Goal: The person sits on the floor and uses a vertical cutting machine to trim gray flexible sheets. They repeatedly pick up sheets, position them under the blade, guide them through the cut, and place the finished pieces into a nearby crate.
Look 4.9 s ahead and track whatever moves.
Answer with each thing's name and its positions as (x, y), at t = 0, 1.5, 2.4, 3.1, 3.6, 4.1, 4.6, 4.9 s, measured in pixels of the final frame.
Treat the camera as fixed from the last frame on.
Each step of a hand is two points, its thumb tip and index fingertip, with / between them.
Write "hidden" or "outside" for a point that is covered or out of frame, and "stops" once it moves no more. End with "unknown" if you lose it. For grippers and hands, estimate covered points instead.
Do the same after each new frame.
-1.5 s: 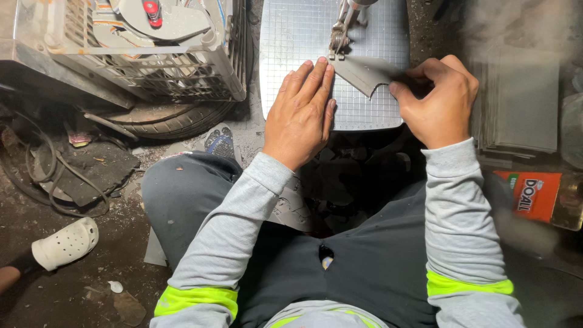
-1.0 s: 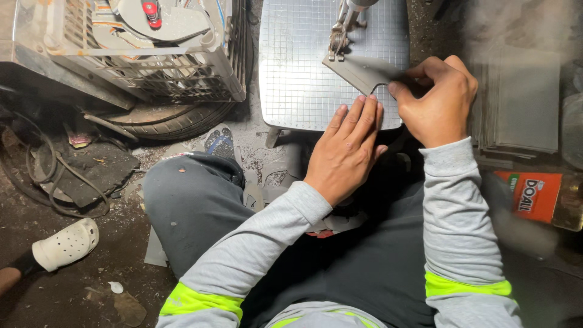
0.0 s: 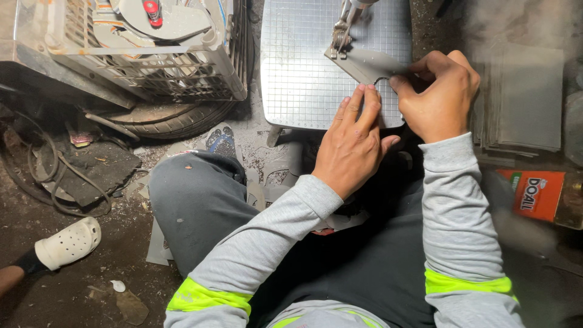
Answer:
gray curved sheet with a round notch: (375, 65) (379, 63) (378, 78) (360, 90) stops
left hand: (399, 139)/(371, 104) (396, 127)/(366, 118) (381, 131)/(359, 96) (339, 151)/(345, 128) stops
right hand: (398, 82)/(414, 79) (397, 81)/(413, 81) (379, 93)/(401, 91) (352, 151)/(365, 90) (352, 149)/(364, 89) stops

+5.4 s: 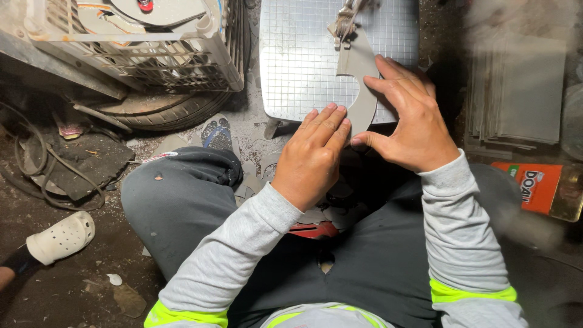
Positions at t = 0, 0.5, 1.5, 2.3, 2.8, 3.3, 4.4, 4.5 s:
gray curved sheet with a round notch: (364, 79) (365, 78) (365, 74) (365, 71) (367, 69) (368, 66) (372, 62) (371, 62)
left hand: (335, 145)/(347, 120) (334, 141)/(346, 118) (336, 135)/(344, 114) (335, 131)/(345, 112) (333, 133)/(343, 111) (334, 131)/(345, 109) (345, 121)/(346, 101) (344, 121)/(346, 100)
right hand: (352, 139)/(368, 78) (351, 138)/(368, 77) (350, 134)/(368, 73) (350, 130)/(369, 67) (351, 129)/(370, 65) (352, 125)/(372, 61) (354, 116)/(372, 55) (354, 116)/(373, 55)

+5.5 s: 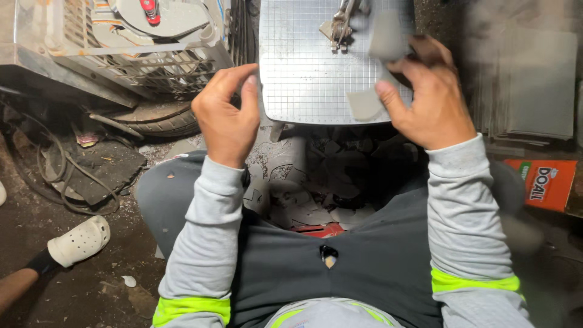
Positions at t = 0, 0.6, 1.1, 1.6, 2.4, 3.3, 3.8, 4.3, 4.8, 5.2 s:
gray curved sheet: hidden hidden hidden hidden (404, 115) (380, 57) (359, 41) (354, 28) stops
left hand: (250, 80)/(252, 68) (281, 151)/(276, 149) (311, 169)/(301, 167) (322, 162)/(310, 162) (340, 116)/(354, 89) (325, 94)/(319, 87) (323, 93)/(322, 85) (322, 85)/(322, 74) stops
right hand: (376, 88)/(392, 67) (358, 163)/(362, 147) (322, 164)/(331, 153) (328, 159)/(347, 142) (388, 102)/(392, 86) (364, 111)/(376, 66) (346, 104)/(366, 52) (341, 88)/(360, 35) stops

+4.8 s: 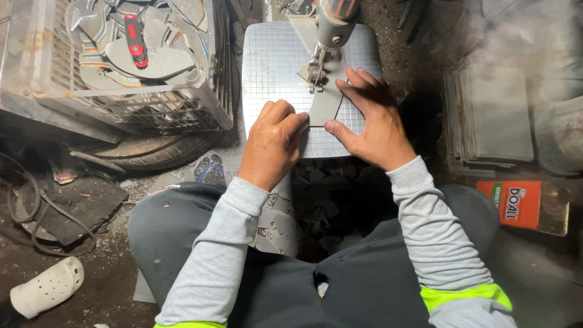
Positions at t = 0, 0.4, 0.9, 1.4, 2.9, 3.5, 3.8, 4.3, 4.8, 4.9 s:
gray curved sheet: (332, 76) (332, 74) (333, 74) (334, 73) (333, 69) (333, 66) (333, 63) (334, 61) stops
left hand: (305, 126)/(305, 116) (305, 125)/(305, 115) (305, 122)/(305, 115) (303, 122)/(304, 114) (303, 116)/(298, 113) (303, 110)/(297, 109) (302, 107)/(296, 106) (303, 104)/(296, 102) (303, 100)/(297, 99) (304, 99)/(298, 97)
right hand: (327, 127)/(339, 84) (326, 126)/(339, 83) (326, 125)/(339, 84) (325, 125)/(340, 85) (325, 117)/(339, 77) (326, 113)/(339, 72) (327, 112)/(340, 69) (327, 110)/(340, 68) (341, 97)/(341, 67) (345, 94)/(342, 68)

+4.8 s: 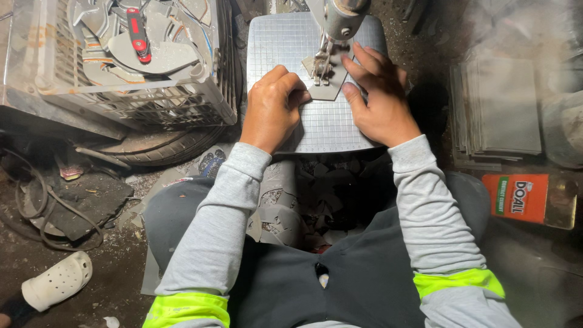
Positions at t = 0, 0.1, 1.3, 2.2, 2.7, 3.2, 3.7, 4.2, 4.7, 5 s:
gray curved sheet: (340, 54) (340, 54) (354, 69) (357, 71) (357, 72) (360, 70) (361, 68) (370, 57) (421, 120) (406, 99)
left hand: (306, 95)/(300, 93) (307, 93)/(300, 92) (307, 78)/(298, 71) (293, 97)/(310, 72) (294, 91)/(310, 69) (308, 70)/(315, 50) (309, 67)/(312, 60) (295, 49)/(287, 41) (269, 119)/(259, 122) (345, 152)/(332, 128)
right hand: (344, 91)/(344, 61) (348, 89)/(345, 62) (339, 97)/(359, 70) (333, 93)/(355, 71) (333, 87)/(357, 69) (337, 84)/(358, 64) (335, 84)/(356, 61) (358, 74)/(376, 55) (416, 94)/(416, 85) (447, 92)/(457, 82)

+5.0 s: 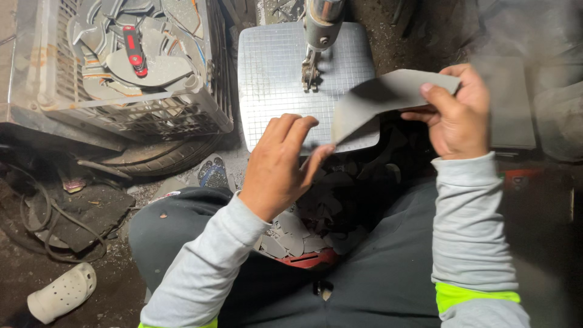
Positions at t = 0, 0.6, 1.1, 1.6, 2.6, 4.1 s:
gray curved sheet: (387, 95) (352, 108) (345, 109) (345, 107) (344, 101) (339, 93)
left hand: (327, 148)/(312, 126) (300, 122)/(300, 116) (294, 110)/(293, 106) (293, 109)/(293, 101) (291, 103)/(295, 94) (301, 126)/(297, 88)
right hand: (426, 86)/(435, 76) (363, 131)/(379, 99) (349, 131)/(371, 107) (349, 130)/(370, 107) (349, 121)/(371, 101) (343, 111)/(369, 98)

